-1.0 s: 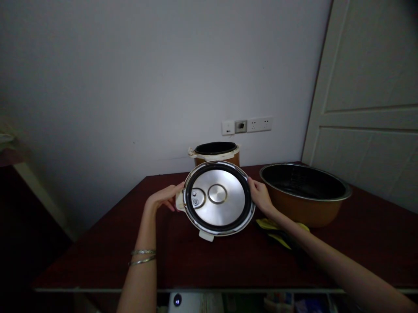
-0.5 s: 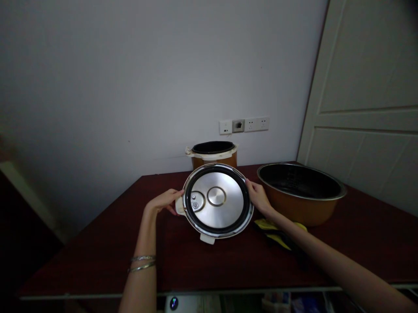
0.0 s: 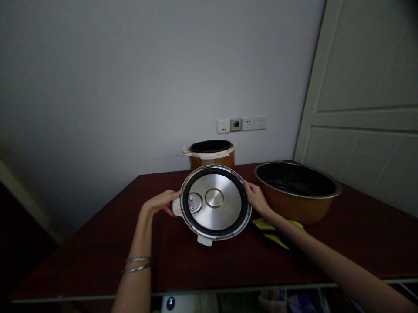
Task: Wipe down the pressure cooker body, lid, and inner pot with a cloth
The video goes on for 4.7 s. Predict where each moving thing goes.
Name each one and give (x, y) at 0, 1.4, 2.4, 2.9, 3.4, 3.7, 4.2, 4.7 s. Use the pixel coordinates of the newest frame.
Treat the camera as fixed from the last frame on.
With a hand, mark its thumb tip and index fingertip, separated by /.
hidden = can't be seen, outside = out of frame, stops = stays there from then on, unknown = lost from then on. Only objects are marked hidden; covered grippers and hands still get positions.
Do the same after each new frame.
yellow and black cloth: (276, 232) (276, 232) (276, 232) (276, 232) (271, 226) (269, 214) (214, 180) (210, 183)
left hand: (185, 191)/(184, 203) (190, 177)/(194, 178) (193, 175)/(195, 180) (190, 175)/(192, 180) (187, 174)/(191, 181) (187, 175)/(191, 180) (181, 177)/(190, 180) (185, 187)/(187, 183)
right hand: (243, 181)/(240, 190) (239, 175)/(237, 185) (228, 169)/(232, 180) (260, 207)/(256, 206) (281, 240)/(269, 228) (279, 221)/(270, 210) (215, 182)/(214, 179) (211, 188)/(206, 180)

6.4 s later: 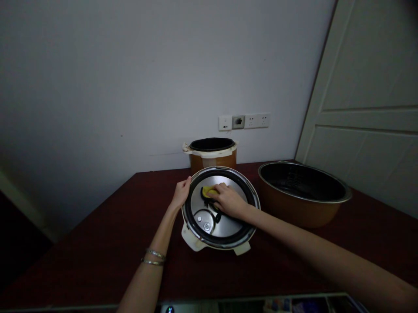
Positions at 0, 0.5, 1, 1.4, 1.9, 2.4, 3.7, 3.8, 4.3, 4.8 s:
yellow and black cloth: (211, 195) (214, 183) (226, 212) (208, 194) (221, 204) (211, 182) (210, 205) (212, 210) (210, 217) (213, 217)
right hand: (214, 203)/(207, 195) (216, 189)/(209, 183) (232, 219)/(223, 215) (212, 201)/(202, 197) (227, 210)/(217, 207) (216, 189)/(208, 187) (223, 209)/(211, 206) (221, 216)/(209, 212) (216, 216)/(206, 218) (217, 219)/(206, 222)

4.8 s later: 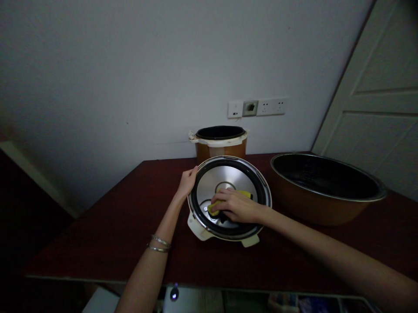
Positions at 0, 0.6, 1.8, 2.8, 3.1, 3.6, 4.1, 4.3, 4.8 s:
yellow and black cloth: (219, 208) (220, 201) (224, 207) (218, 198) (215, 211) (210, 199) (220, 174) (231, 181) (233, 197)
right hand: (223, 210)/(211, 213) (222, 204)/(213, 208) (217, 225)/(210, 220) (212, 202)/(206, 196) (205, 211)/(201, 210) (202, 199)/(197, 195) (222, 173)/(221, 175) (234, 180)/(235, 184) (232, 197)/(230, 199)

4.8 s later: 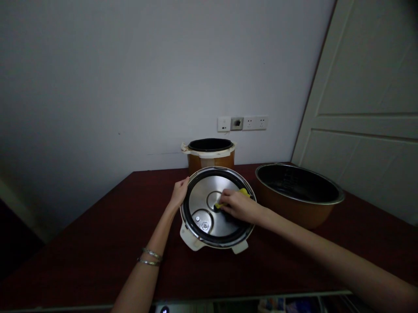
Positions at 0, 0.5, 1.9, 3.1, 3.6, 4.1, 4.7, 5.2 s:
yellow and black cloth: (223, 205) (216, 182) (223, 179) (233, 233) (245, 237) (241, 243) (225, 206) (201, 175)
right hand: (222, 206)/(221, 207) (220, 179)/(217, 178) (227, 178)/(224, 179) (240, 237)/(222, 227) (254, 236)/(242, 243) (250, 248)/(241, 249) (235, 209)/(220, 205) (202, 182)/(197, 172)

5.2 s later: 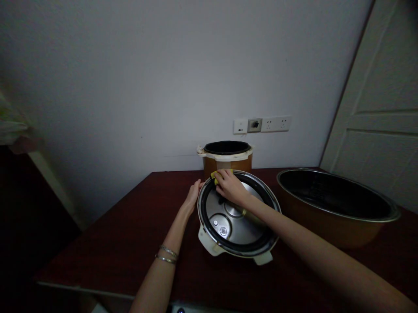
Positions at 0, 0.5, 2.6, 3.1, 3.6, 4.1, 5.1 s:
yellow and black cloth: (217, 178) (209, 193) (226, 174) (224, 173) (229, 171) (261, 190) (202, 228)
left hand: (202, 179)/(211, 185) (206, 179)/(208, 189) (206, 175)/(213, 186) (210, 175)/(210, 187) (212, 179)/(214, 183) stops
right hand: (218, 185)/(213, 175) (208, 202)/(201, 198) (228, 181)/(222, 174) (224, 177)/(221, 173) (230, 178)/(225, 173) (269, 195)/(260, 189) (202, 239)/(193, 226)

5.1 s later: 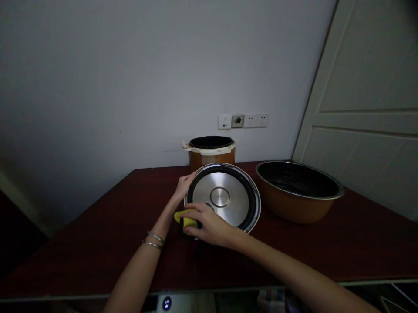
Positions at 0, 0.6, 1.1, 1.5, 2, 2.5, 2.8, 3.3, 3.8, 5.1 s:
yellow and black cloth: (187, 219) (217, 211) (192, 224) (197, 219) (195, 218) (194, 222) (197, 216) (204, 233) (206, 235) (190, 195)
right hand: (187, 229)/(178, 218) (218, 214)/(208, 208) (191, 243)/(186, 230) (192, 229)/(191, 230) (194, 227)/(192, 230) (193, 228)/(189, 231) (194, 220)/(191, 221) (202, 241)/(198, 240) (206, 241)/(201, 238) (187, 204)/(184, 200)

